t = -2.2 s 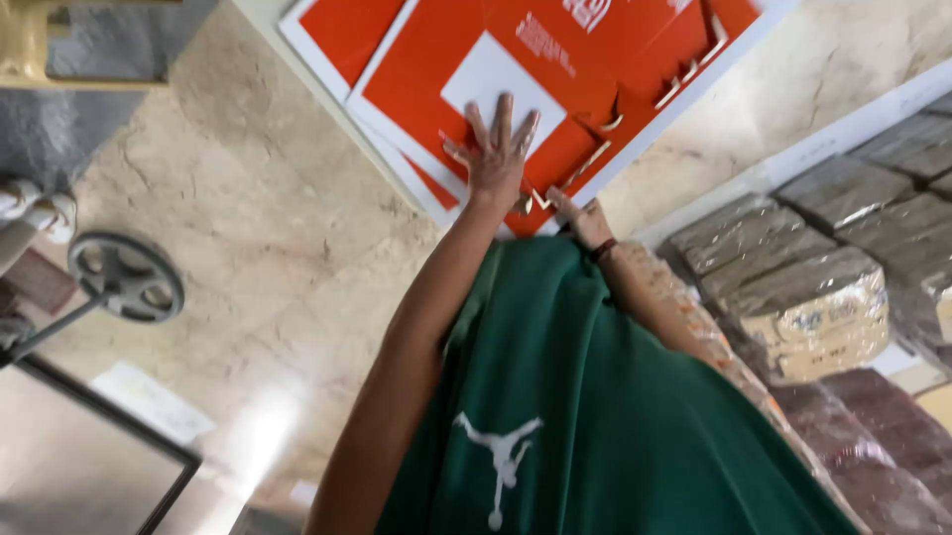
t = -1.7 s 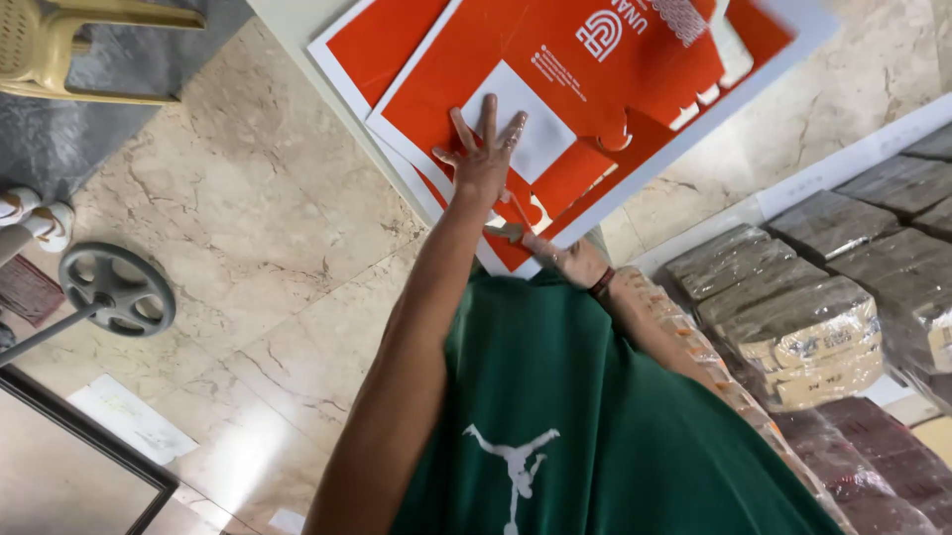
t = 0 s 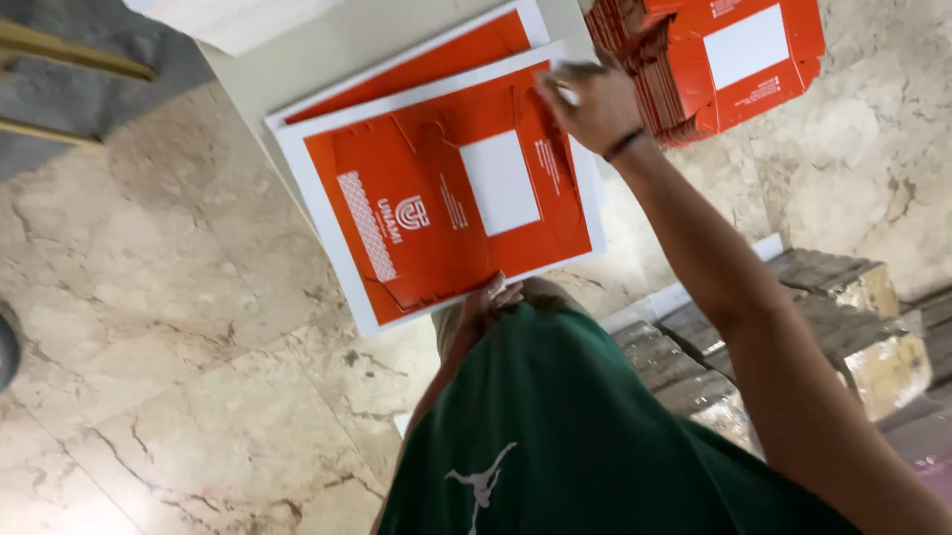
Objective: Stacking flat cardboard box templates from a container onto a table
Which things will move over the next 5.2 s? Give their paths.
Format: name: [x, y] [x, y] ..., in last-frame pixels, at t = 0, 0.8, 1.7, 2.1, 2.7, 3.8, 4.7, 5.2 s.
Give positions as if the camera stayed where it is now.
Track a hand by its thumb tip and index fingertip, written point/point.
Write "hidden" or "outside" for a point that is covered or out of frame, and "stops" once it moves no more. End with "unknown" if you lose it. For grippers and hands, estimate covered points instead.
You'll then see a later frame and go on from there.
orange die-cut sheet with white border (offcut frame): [443, 193] [422, 192] [435, 190] [451, 193] [454, 205] [443, 188] [450, 189] [452, 181]
flat orange UNAMI box template: [454, 196] [429, 204] [442, 200] [451, 194] [455, 206] [451, 204] [450, 194] [453, 195]
left hand: [495, 279]/[508, 281] [557, 231]/[545, 165] [456, 268]/[441, 226] [489, 259]/[467, 191] [471, 247]/[470, 182] [380, 287]/[331, 289] [375, 283]/[343, 283] [361, 290]/[317, 282]
right hand: [536, 98]/[542, 85] [558, 205]/[581, 211] [557, 253]/[540, 265] [501, 260]/[500, 259] [498, 256]/[496, 263] [596, 203]/[610, 198] [558, 140]/[576, 124] [573, 132]/[586, 110]

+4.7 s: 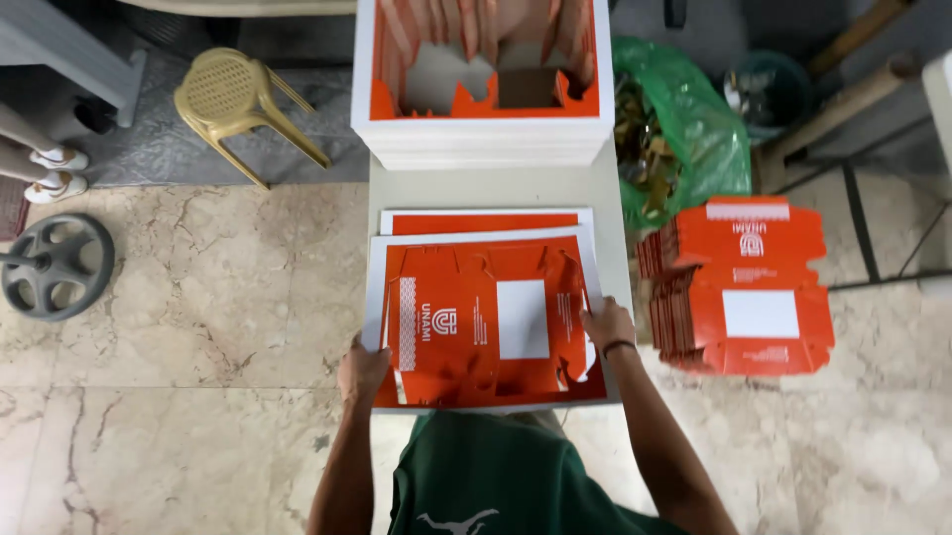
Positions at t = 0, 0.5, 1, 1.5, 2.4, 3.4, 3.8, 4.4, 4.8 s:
orange die-cut sheet with white border (offcut frame): [485, 318] [489, 311] [490, 126] [499, 76] [489, 53] [467, 49] stops
flat orange UNAMI box template: [483, 322] [485, 321] [485, 331] [485, 331] [485, 331] [475, 341] [507, 337] [735, 286] [756, 283]
left hand: [389, 352]/[366, 341] [376, 345]/[350, 324] [362, 144]/[330, 118] [384, 69]/[350, 50] [406, 144]/[408, 96] [391, 333]/[387, 319] [422, 307]/[425, 286] [734, 171]/[758, 166] [738, 226]/[751, 197]
right hand: [580, 313]/[601, 309] [593, 309]/[609, 299] [611, 126]/[644, 104] [588, 40]/[624, 38] [537, 146]/[533, 83] [571, 330]/[574, 327] [607, 355]/[610, 349] [794, 390]/[796, 395] [774, 392]/[762, 405]

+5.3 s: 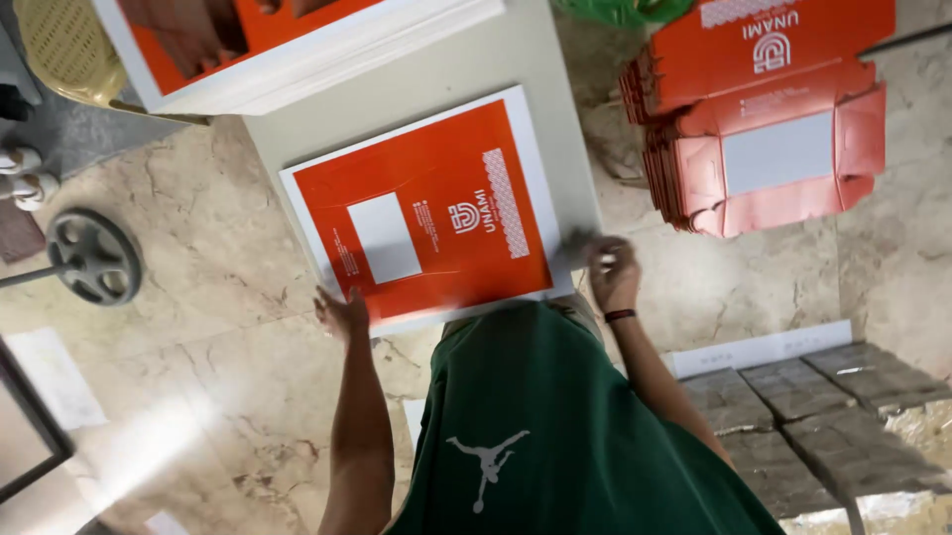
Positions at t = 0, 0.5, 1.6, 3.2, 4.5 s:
orange UNAMI die-cut sheet with white border: [424, 215] [442, 217] [449, 217] [429, 225] [413, 239]
left hand: [358, 281]/[325, 274] [346, 303]/[336, 292] [327, 195]/[314, 159] [339, 298]/[356, 295] [504, 258]/[461, 208]
right hand: [594, 246]/[607, 240] [558, 250]/[571, 244] [555, 252]/[575, 249] [542, 251]/[565, 249] [525, 293]/[537, 300]

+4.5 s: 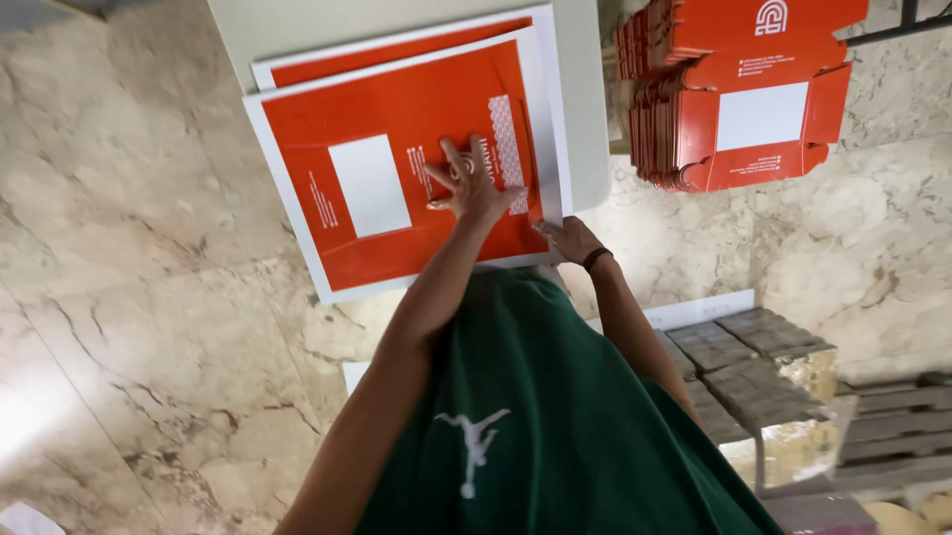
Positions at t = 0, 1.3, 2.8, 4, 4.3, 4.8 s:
orange UNAMI die-cut sheet with white border: [409, 171] [413, 169] [447, 177] [441, 199] [448, 195] [448, 184]
left hand: [513, 196]/[473, 138] [481, 196]/[500, 125] [460, 241]/[508, 202] [378, 261]/[418, 216] [355, 238]/[397, 183] [378, 150]/[355, 95]
right hand: [537, 233]/[542, 243] [556, 154]/[564, 173] [482, 246]/[474, 254] [392, 287]/[395, 280] [368, 300]/[381, 286] [418, 270]/[415, 280]

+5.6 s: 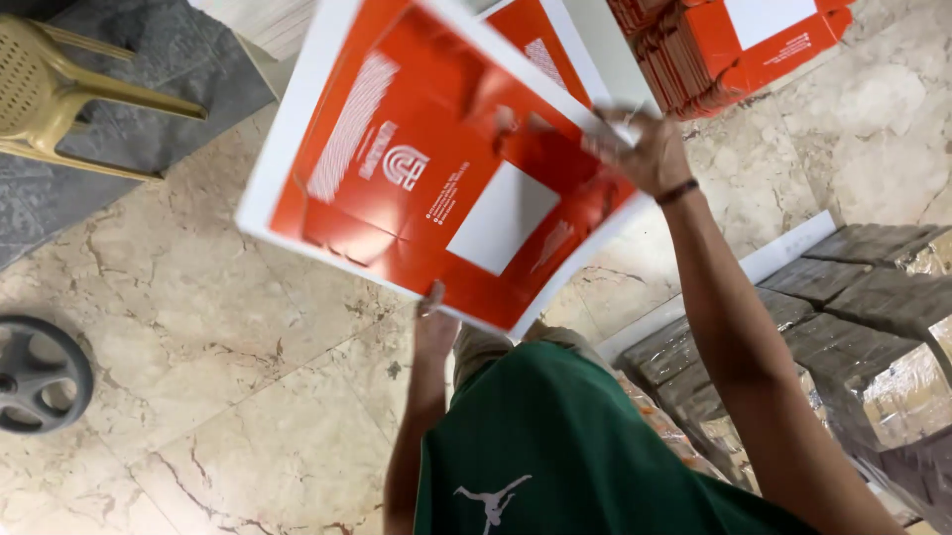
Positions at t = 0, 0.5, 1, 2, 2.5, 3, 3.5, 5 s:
orange UNAMI die-cut sheet with white border: [454, 171] [459, 195] [443, 191] [458, 194] [472, 177] [461, 183] [492, 150] [490, 151]
left hand: [443, 278]/[446, 277] [548, 315]/[544, 310] [571, 226]/[552, 155] [375, 280]/[383, 293] [427, 296]/[418, 294] [388, 317]/[371, 300] [436, 293]/[423, 290] [506, 189]/[529, 143]
right hand: [593, 144]/[607, 138] [612, 221]/[606, 231] [560, 185]/[595, 190] [559, 230]/[546, 241] [562, 217]/[575, 235] [535, 255]/[529, 239] [570, 192]/[572, 214] [549, 210]/[539, 225]

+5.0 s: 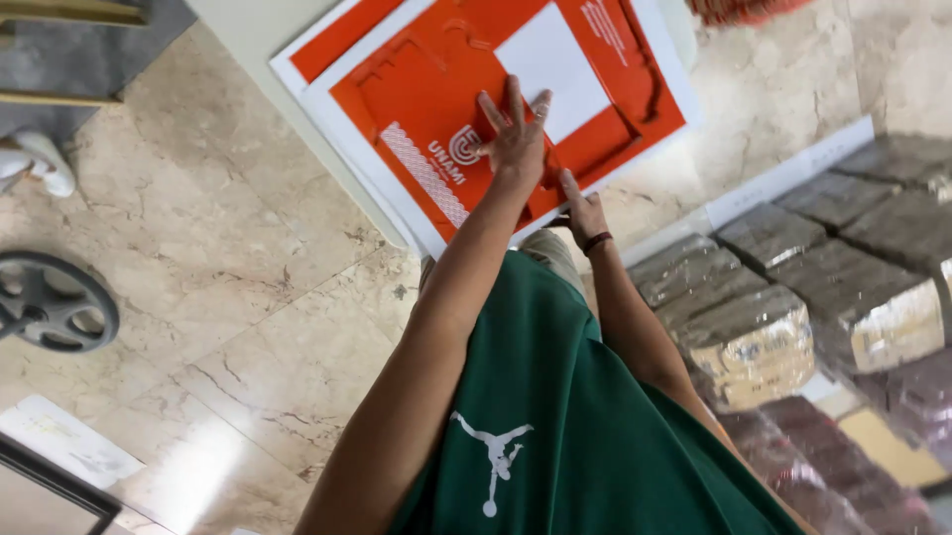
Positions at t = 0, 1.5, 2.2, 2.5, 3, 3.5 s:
left hand: [517, 152]/[545, 94] [475, 231]/[424, 230] [451, 236]/[436, 243] [426, 184]/[375, 192] [436, 207]/[390, 205] [418, 202]/[371, 197]
right hand: [564, 178]/[553, 189] [650, 77]/[681, 56] [662, 50]/[693, 56] [649, 13]/[674, 18] [632, 21]/outside [652, 21]/outside

